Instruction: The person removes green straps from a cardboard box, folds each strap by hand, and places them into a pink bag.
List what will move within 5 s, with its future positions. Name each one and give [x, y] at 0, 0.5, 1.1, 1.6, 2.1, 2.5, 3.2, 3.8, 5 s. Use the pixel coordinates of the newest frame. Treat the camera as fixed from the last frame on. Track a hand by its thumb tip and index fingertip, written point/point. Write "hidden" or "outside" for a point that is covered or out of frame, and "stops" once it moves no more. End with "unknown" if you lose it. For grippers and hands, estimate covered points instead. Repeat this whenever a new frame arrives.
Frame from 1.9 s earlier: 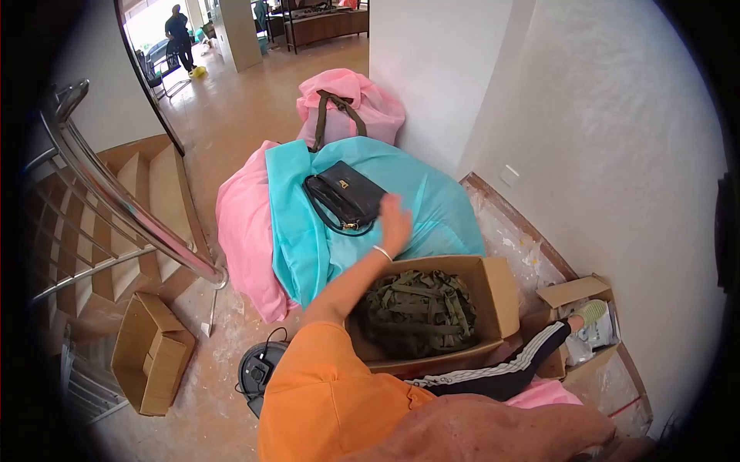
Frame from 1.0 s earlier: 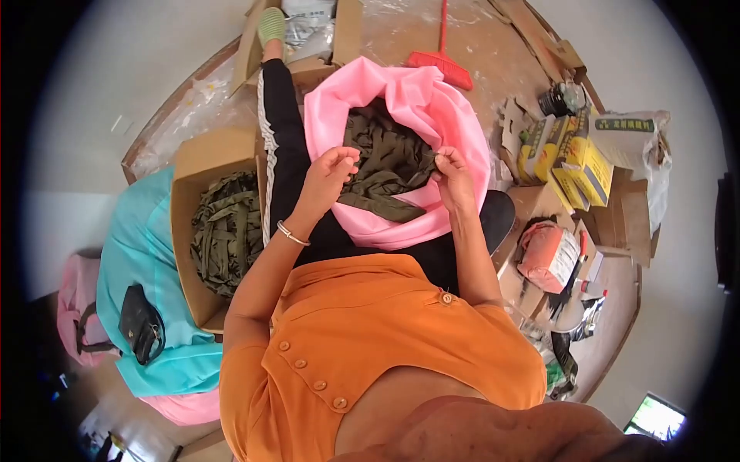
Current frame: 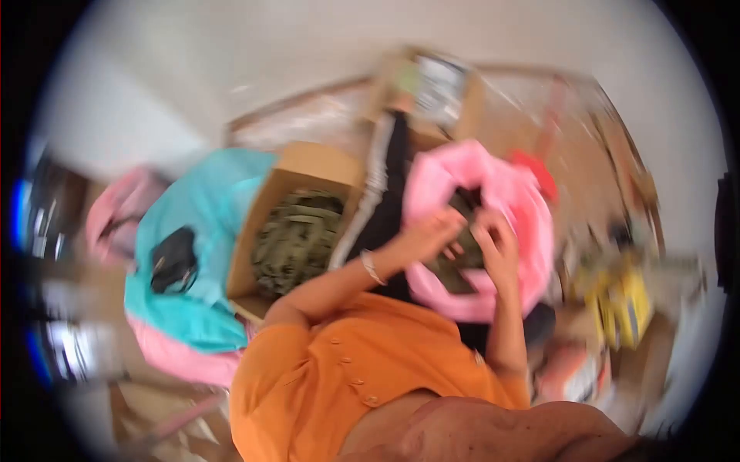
olive green strap: [460, 237] [455, 196] [446, 194] [455, 199] hidden hidden [418, 186] [413, 201] [427, 190]
left hand: [457, 225]/[463, 222] [464, 171]/[465, 182] [456, 164]/[459, 174] [462, 173]/[464, 178] [452, 173]/[453, 173] [451, 179]/[453, 171] [420, 173]/[419, 153] [396, 161]/[399, 162] [419, 188]/[420, 185]
right hand: [476, 231]/[476, 225] [471, 173]/[467, 170] [462, 178]/[454, 167] [466, 176]/[460, 167] [445, 175]/[439, 167] [448, 175]/[441, 168] [417, 159]/[408, 149] [418, 191]/[414, 175] [428, 189]/[423, 182]

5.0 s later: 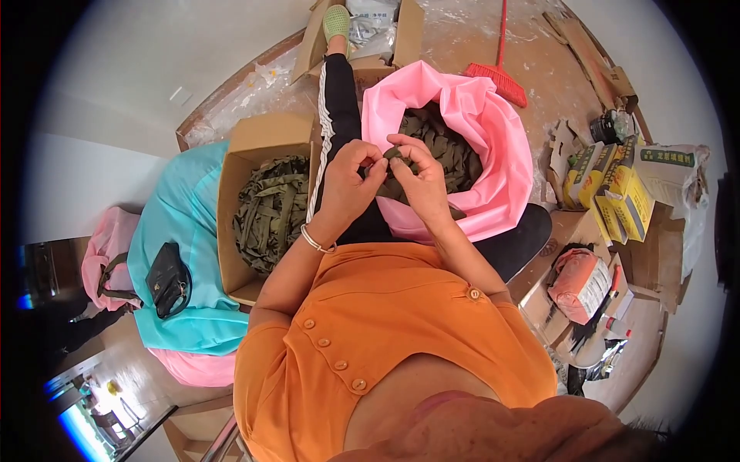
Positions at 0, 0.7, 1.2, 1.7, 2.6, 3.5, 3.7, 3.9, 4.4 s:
olive green strap: [391, 165] [401, 177] [432, 137] [410, 139] [406, 163] [441, 194] [448, 166] [440, 147] [437, 142]
left hand: [380, 165]/[380, 162] [398, 172]/[399, 167] [420, 123]/[421, 123] [392, 137]/[396, 137] [395, 161]/[399, 153] [436, 176]/[434, 169] [438, 145]/[436, 145] [442, 149]/[439, 153] [430, 145]/[430, 154]
right hand: [392, 163]/[385, 156] [411, 170]/[400, 156] [425, 134]/[429, 127] [418, 121]/[417, 117] [415, 163]/[422, 143] [451, 173]/[453, 165] [469, 166]/[471, 165] [454, 142]/[455, 146] [469, 130]/[470, 130]

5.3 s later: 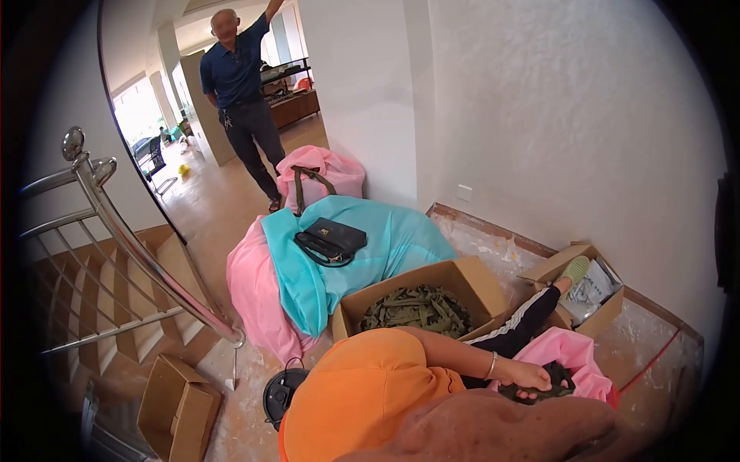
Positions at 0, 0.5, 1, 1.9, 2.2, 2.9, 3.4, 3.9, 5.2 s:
olive green strap: [553, 381] [522, 367] [523, 416] [560, 394] [560, 381] [550, 395] [540, 390] hidden [504, 403]
left hand: [545, 386]/[540, 393] [520, 350]/[521, 354] [526, 403]/[531, 400] [544, 390]/[536, 402] [546, 380]/[542, 392] [549, 396]/[542, 407] [538, 377]/[538, 380] [528, 373]/[522, 376] [528, 361]/[529, 374]
right hand: [576, 396]/[572, 388] [562, 377]/[558, 368] [558, 390]/[543, 392] [581, 378]/[572, 378] [587, 379]/[579, 377] [585, 396]/[576, 385] [564, 405]/[557, 400] [573, 336]/[567, 336] [517, 425]/[504, 437]

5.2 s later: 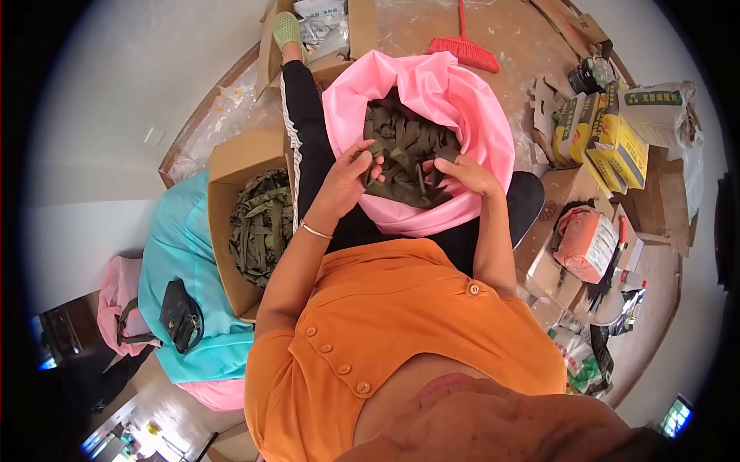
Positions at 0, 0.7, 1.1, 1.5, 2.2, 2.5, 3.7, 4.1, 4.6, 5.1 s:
olive green strap: [401, 164] [367, 171] [397, 172] [399, 163] [394, 179] [266, 177] [270, 206] hidden hidden hidden
olive green strap: hidden hidden hidden hidden hidden hidden [460, 172] [465, 180] [422, 123] [416, 123]
left hand: [357, 142]/[374, 144] [347, 118]/[352, 124] [359, 145]/[362, 144] [367, 177]/[369, 169] [369, 177]/[369, 170] [179, 213]/[176, 203] [452, 174]/[458, 155] [459, 158]/[462, 152] [418, 136]/[422, 125] [421, 135]/[424, 120]
right hand: [434, 164]/[440, 179] [372, 177]/[376, 193] [437, 170]/[443, 174] [440, 151]/[442, 141] [424, 165]/[421, 162] [409, 127]/[405, 125] [488, 148]/[482, 140] [474, 165]/[477, 158] [428, 140]/[432, 130] [419, 143]/[419, 131]

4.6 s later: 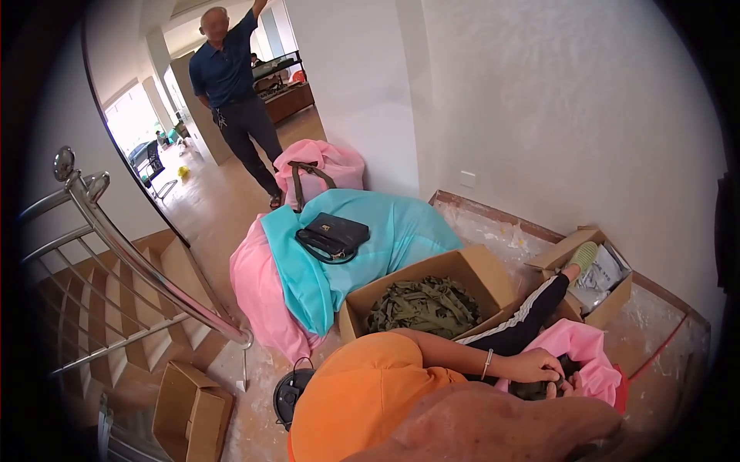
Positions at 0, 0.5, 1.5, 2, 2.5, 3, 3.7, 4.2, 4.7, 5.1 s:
olive green strap: [557, 375] [555, 372] [527, 363] [531, 367] [522, 370] [519, 368] [508, 408] [554, 378] [552, 376] [543, 386]
left hand: [547, 378]/[554, 377] [545, 381]/[557, 377] [522, 372]/[543, 363] [522, 371]/[542, 359] [519, 361]/[526, 358] [515, 353]/[513, 352] [516, 399]/[509, 402] [556, 373]/[550, 377] [554, 366]/[545, 369] [553, 374]/[545, 371]
right hand: [549, 385]/[554, 385] [545, 381]/[550, 377] [530, 370]/[531, 365] [530, 370]/[532, 361] [520, 369]/[526, 362] [522, 369]/[530, 368] [514, 408]/[527, 402] [557, 384]/[560, 385] [552, 379]/[555, 382] [554, 388]/[556, 385]

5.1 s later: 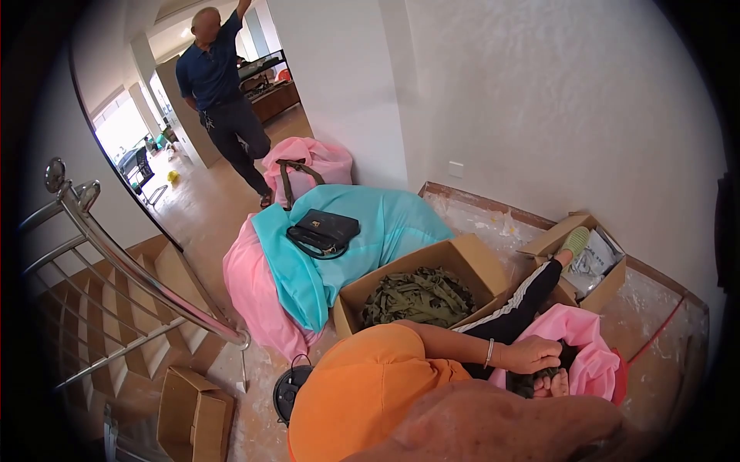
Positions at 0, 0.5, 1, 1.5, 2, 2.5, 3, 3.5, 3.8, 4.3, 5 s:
olive green strap: [546, 372] [542, 368] [519, 357] [530, 357] [521, 355] [513, 361] [514, 366] [518, 352] [530, 355] [513, 393] [524, 369]
left hand: [555, 359]/[546, 357] [554, 349]/[551, 350] [535, 325]/[524, 327] [538, 345]/[532, 343] [538, 338]/[529, 344] [529, 335]/[522, 336] [516, 357]/[523, 353] [513, 339]/[512, 342] [508, 342]/[507, 345] [513, 384]/[505, 384] [504, 352]/[501, 358]
right hand: [556, 373]/[559, 370] [556, 366]/[563, 366] [547, 365]/[547, 370] [533, 356]/[525, 366] [542, 364]/[533, 377] [565, 378]/[551, 390] [549, 365]/[551, 363] [552, 357]/[549, 357] [562, 367]/[558, 366] [531, 380]/[530, 375] [569, 378]/[567, 379]

